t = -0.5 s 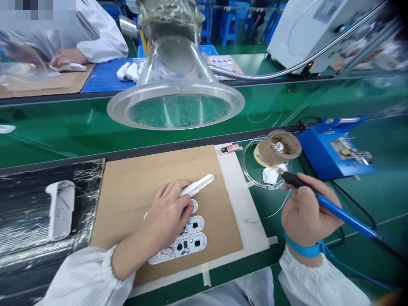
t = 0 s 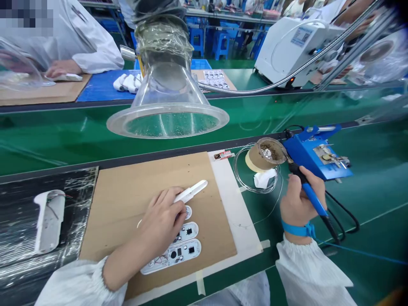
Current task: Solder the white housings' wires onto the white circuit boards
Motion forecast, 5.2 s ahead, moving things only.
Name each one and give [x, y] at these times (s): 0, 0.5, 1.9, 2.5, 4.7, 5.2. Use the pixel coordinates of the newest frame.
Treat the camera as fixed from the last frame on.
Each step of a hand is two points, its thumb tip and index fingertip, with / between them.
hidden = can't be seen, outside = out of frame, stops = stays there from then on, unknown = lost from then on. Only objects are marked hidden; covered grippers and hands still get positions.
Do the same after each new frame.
blue soldering iron: [307, 189] [284, 201] hidden hidden [319, 171] [299, 170]
white plastic housing with wires: [191, 192] [191, 194] [181, 189] [89, 128] [7, 123] [102, 171]
white oval circuit board: [182, 214] [181, 217] [171, 214] [122, 121] [67, 158] [131, 192]
left hand: [184, 208]/[184, 217] [180, 215]/[185, 217] [165, 202]/[169, 208] [47, 197]/[57, 189] [36, 148]/[29, 148] [90, 207]/[86, 197]
right hand: [289, 177]/[293, 165] [270, 190]/[275, 178] unknown

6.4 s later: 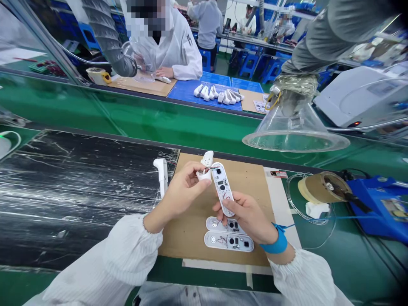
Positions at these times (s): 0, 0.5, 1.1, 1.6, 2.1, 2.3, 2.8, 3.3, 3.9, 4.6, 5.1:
white plastic housing with wires: [205, 165] [212, 171] [213, 175] [203, 175] [200, 175] [200, 175] [198, 175] [197, 180] stops
white oval circuit board: [223, 189] [241, 186] [242, 189] [233, 195] [229, 195] [228, 194] [229, 191] [227, 193] stops
left hand: [209, 179]/[208, 171] [216, 189]/[219, 180] [217, 194]/[223, 183] [216, 198]/[223, 192] [215, 197]/[220, 192] [215, 196]/[221, 191] [217, 195]/[223, 188] [219, 199]/[228, 188] [218, 201]/[229, 192] stops
right hand: [223, 199]/[216, 205] [252, 192]/[245, 189] [252, 192]/[245, 190] [219, 162]/[217, 166] [198, 155]/[196, 159] [199, 153]/[195, 154] [252, 180]/[251, 181] [238, 194]/[233, 197] [237, 196]/[233, 200] stops

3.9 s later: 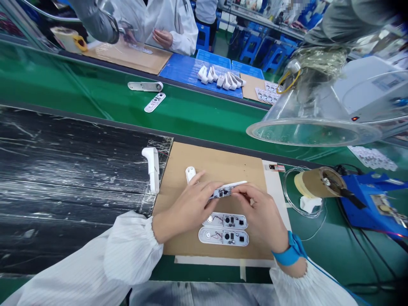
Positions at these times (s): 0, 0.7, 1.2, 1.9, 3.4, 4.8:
blue soldering iron: [351, 198] [351, 198] [351, 198] [351, 198] [351, 198] [370, 210]
white plastic housing with wires: [191, 175] [190, 176] [191, 176] [191, 176] [199, 166] [214, 164]
white oval circuit board: [226, 190] [226, 191] [225, 190] [224, 191] [241, 190] [241, 192]
left hand: [214, 197]/[226, 188] [215, 198]/[227, 190] [215, 198]/[226, 190] [215, 198]/[227, 192] [226, 183]/[229, 185] [165, 159]/[167, 158]
right hand: [235, 192]/[230, 196] [234, 191]/[231, 196] [234, 191]/[231, 196] [234, 190]/[231, 196] [293, 208]/[286, 205] [360, 197]/[361, 196]

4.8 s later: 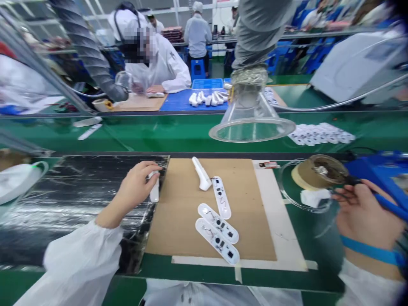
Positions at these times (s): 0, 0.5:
blue soldering iron: [376, 196] [401, 236]
left hand: [159, 174]/[163, 173] [251, 217]/[254, 222]
right hand: [357, 182]/[365, 181] [376, 211]/[383, 204]

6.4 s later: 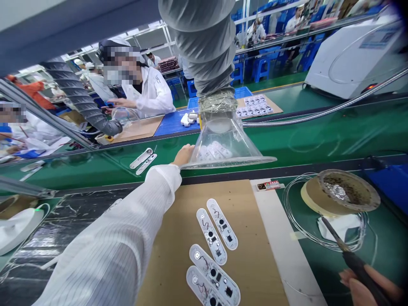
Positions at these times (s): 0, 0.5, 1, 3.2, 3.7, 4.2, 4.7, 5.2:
blue soldering iron: hidden hidden outside hidden hidden [354, 304] [252, 288] outside
white plastic housing with wires: hidden hidden [63, 263] [43, 278] [51, 270] [61, 280] [84, 300] [118, 278]
white oval circuit board: hidden hidden [98, 224] [92, 232] [102, 224] [115, 237] [143, 266] [157, 293]
white oval circuit board: [207, 291] [207, 291] [207, 291] [207, 291] [207, 291] [207, 291] [215, 288] [223, 272]
white oval circuit board: hidden [181, 160] [239, 223] [222, 219] stops

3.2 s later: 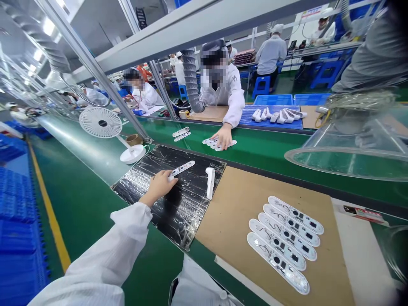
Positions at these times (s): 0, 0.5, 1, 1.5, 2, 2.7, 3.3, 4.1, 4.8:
blue soldering iron: hidden hidden outside [315, 273] outside outside outside outside [343, 290]
white plastic housing with wires: [159, 179] [160, 178] [179, 183] [219, 194] [232, 195] [247, 197] [242, 199] [232, 206] [235, 213]
white oval circuit board: [182, 168] [185, 167] [204, 177] [246, 198] [250, 219] [258, 253] [254, 254] [252, 223] [261, 228]
white oval circuit board: [277, 263] [277, 263] [277, 263] [277, 251] [282, 246] stops

